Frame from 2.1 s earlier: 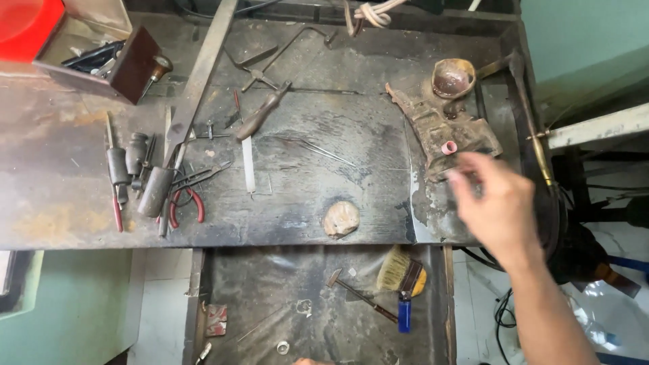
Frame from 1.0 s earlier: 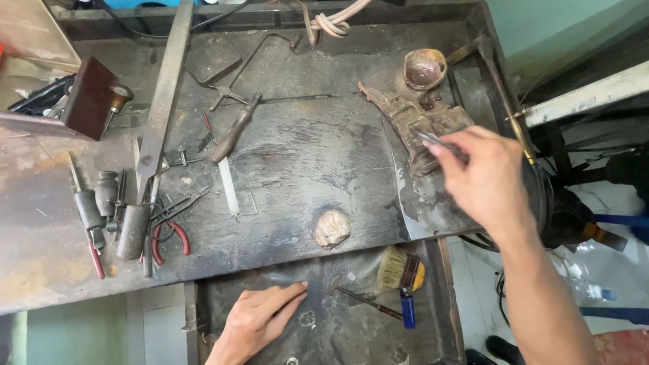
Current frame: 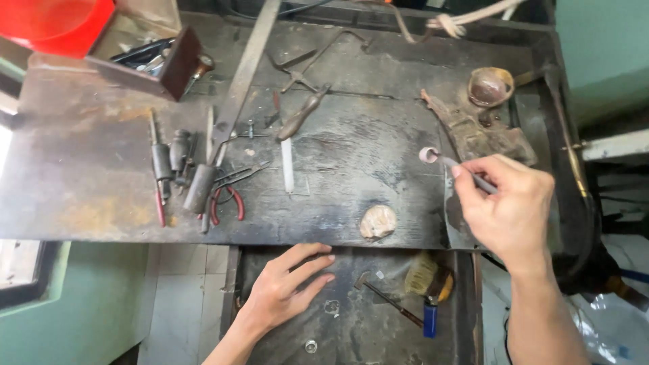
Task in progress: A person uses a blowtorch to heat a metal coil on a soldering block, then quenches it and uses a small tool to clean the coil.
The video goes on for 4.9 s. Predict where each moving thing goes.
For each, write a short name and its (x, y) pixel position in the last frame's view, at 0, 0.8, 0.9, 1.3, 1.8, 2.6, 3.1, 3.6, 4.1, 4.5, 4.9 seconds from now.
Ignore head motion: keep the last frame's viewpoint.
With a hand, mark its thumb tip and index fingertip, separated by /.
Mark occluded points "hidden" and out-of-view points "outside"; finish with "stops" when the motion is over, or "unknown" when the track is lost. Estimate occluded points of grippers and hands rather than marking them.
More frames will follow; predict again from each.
small metal coil ring: (429, 155) (208, 52) (184, 41) outside outside (59, 0) (51, 6) (241, 51) (459, 129) (368, 239) (376, 233)
steel tweezers: (467, 173) hidden hidden hidden hidden hidden hidden (289, 68) (479, 148) (391, 240) (407, 237)
hinged brass-colored box lid: (148, 12) (148, 12) (148, 12) (148, 12) outside (203, 88) stops
left hand: (331, 274)/(331, 259) (331, 285)/(345, 272) (327, 280)/(345, 267) (318, 274)/(336, 255) (312, 270)/(323, 248) (296, 271)/(318, 246) (308, 270)/(322, 255) (324, 279)/(319, 256) (318, 281)/(312, 264) (311, 259)/(311, 250) (316, 254)/(316, 248)
right hand: (459, 166)/(462, 173) outside outside outside outside (84, 18)/outside outside (293, 69)/(300, 84) (487, 144)/(486, 151) (391, 242)/(393, 243) (398, 233)/(397, 240)

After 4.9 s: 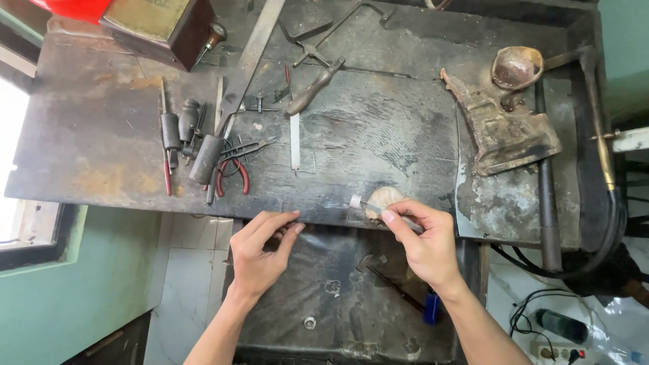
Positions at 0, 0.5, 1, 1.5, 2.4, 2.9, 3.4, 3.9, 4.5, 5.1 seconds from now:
small metal coil ring: (355, 201) (337, 210) (337, 210) (337, 210) (322, 210) (320, 208) (318, 208) (318, 208) (318, 208) (371, 205)
steel tweezers: (393, 216) (394, 211) (451, 182) stops
left hand: (299, 221)/(298, 215) (283, 223)/(288, 207) (346, 218)/(347, 205) (328, 226)/(323, 191) (321, 212)/(321, 209) (328, 212)/(320, 210) (447, 359)/(449, 307) (337, 269)/(377, 244) (387, 286)/(400, 268) (379, 217)/(381, 199)
right hand: (385, 211)/(383, 219) (384, 208)/(388, 209) (447, 217)/(451, 213) (448, 243)/(447, 244) (409, 253)/(410, 250) (407, 253)/(409, 250) (383, 261)/(346, 282) outside/(328, 324) outside/(363, 308) (409, 231)/(414, 225)

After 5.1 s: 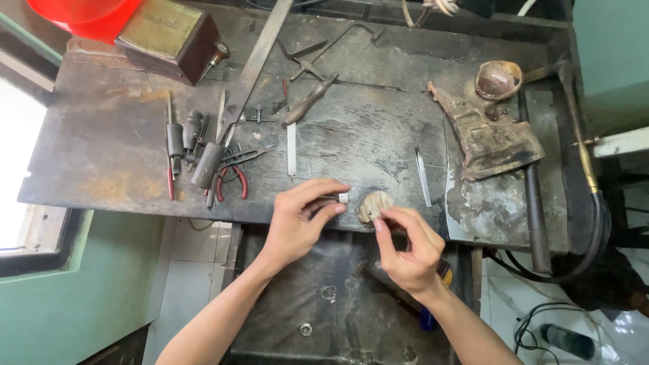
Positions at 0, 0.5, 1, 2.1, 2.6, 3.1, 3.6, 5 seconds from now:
small metal coil ring: (343, 198) (363, 209) (350, 194) hidden (353, 207) (364, 218) (363, 220) (351, 215)
red-handled pliers: (231, 174) (231, 174) (231, 174) (236, 182) (379, 222) (373, 233) stops
left hand: (346, 206)/(348, 189) (364, 213)/(360, 196) (343, 197)/(349, 183) (335, 209)/(331, 208) (352, 212)/(344, 199) (361, 218)/(364, 212) (359, 218)/(363, 214) (351, 214)/(345, 200)
right hand: (376, 218)/(380, 212) (369, 214)/(370, 209) (392, 208)/(394, 210) (257, 201)/(244, 178) (384, 224)/(371, 223) (371, 238)/(359, 240) stops

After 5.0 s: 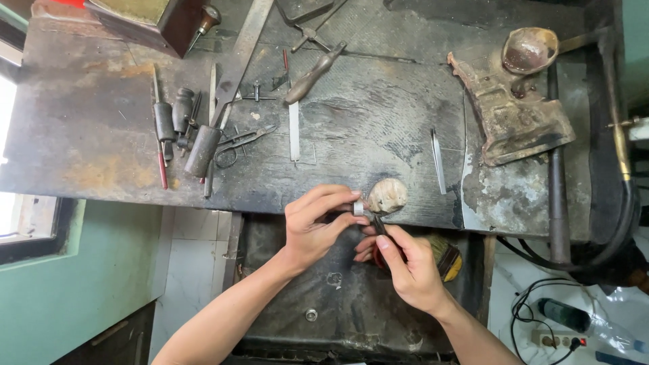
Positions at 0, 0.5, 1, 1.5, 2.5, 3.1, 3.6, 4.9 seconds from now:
small metal coil ring: (359, 208) (357, 208) (359, 208) (371, 216) (376, 224) (365, 214) (373, 219) (378, 223)
left hand: (361, 210)/(355, 194) (361, 211)/(350, 192) (360, 211)/(351, 192) (370, 220)/(371, 211) (374, 226)/(375, 220) (371, 218)/(366, 204) (372, 229)/(368, 206) (384, 234)/(382, 205)
right hand: (380, 240)/(365, 233) (376, 240)/(362, 236) (375, 241)/(363, 237) (379, 237)/(366, 246) (380, 241)/(375, 257) (384, 240)/(368, 233) (391, 244)/(380, 237) (391, 239)/(379, 235)

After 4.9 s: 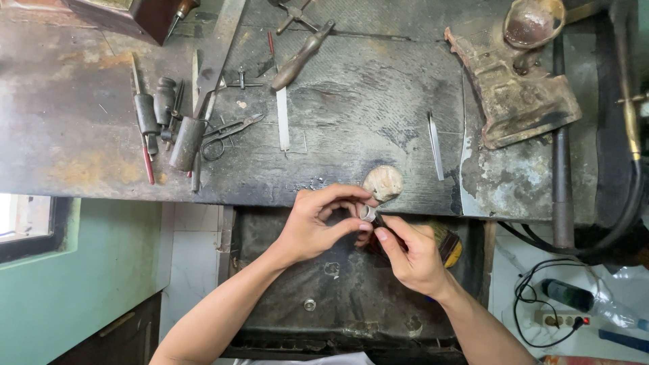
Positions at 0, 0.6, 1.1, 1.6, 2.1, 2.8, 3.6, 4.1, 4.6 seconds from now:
red-handled pliers: (381, 224) (383, 232) (386, 232) (394, 236) (382, 233) (384, 227) (385, 236) (383, 223) (382, 227)
left hand: (373, 226)/(370, 195) (378, 241)/(384, 218) (375, 236)/(385, 213) (388, 221)/(394, 206) (380, 208)/(385, 201) (377, 213)/(388, 201) (381, 216)/(383, 204) (369, 215)/(370, 196) (373, 221)/(359, 208)
right hand: (383, 230)/(370, 226) (374, 231)/(366, 232) (379, 231)/(371, 234) (378, 225)/(372, 232) (372, 218)/(369, 221) (376, 225)/(366, 234) (376, 222)/(370, 224) (382, 231)/(369, 231) (380, 233)/(366, 231)

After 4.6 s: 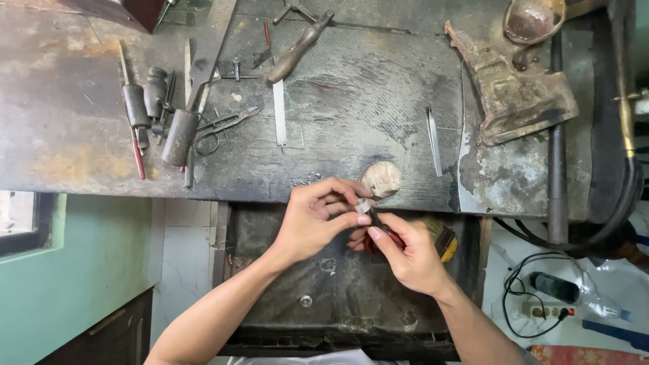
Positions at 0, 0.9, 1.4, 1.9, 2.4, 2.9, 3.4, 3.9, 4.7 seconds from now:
small metal coil ring: (363, 207) (365, 209) (362, 202) (371, 206) (384, 203) (391, 198) (391, 200) (381, 204) hidden
red-handled pliers: (378, 224) (383, 224) (385, 226) (384, 220) (398, 217) (402, 213) (401, 216) (393, 220) hidden
left hand: (369, 218)/(355, 204) (386, 231)/(393, 202) (384, 213)/(385, 198) (364, 195)/(391, 201) (356, 192)/(385, 199) (367, 200)/(386, 199) (387, 226)/(384, 202) (394, 235)/(391, 225) (383, 233)/(385, 227)
right hand: (376, 230)/(361, 228) (371, 225)/(363, 239) (372, 219)/(363, 227) (381, 223)/(372, 241) (390, 221)/(378, 228) (401, 216)/(385, 222) (402, 220)/(380, 219) (388, 225)/(373, 226) (387, 232)/(356, 229)

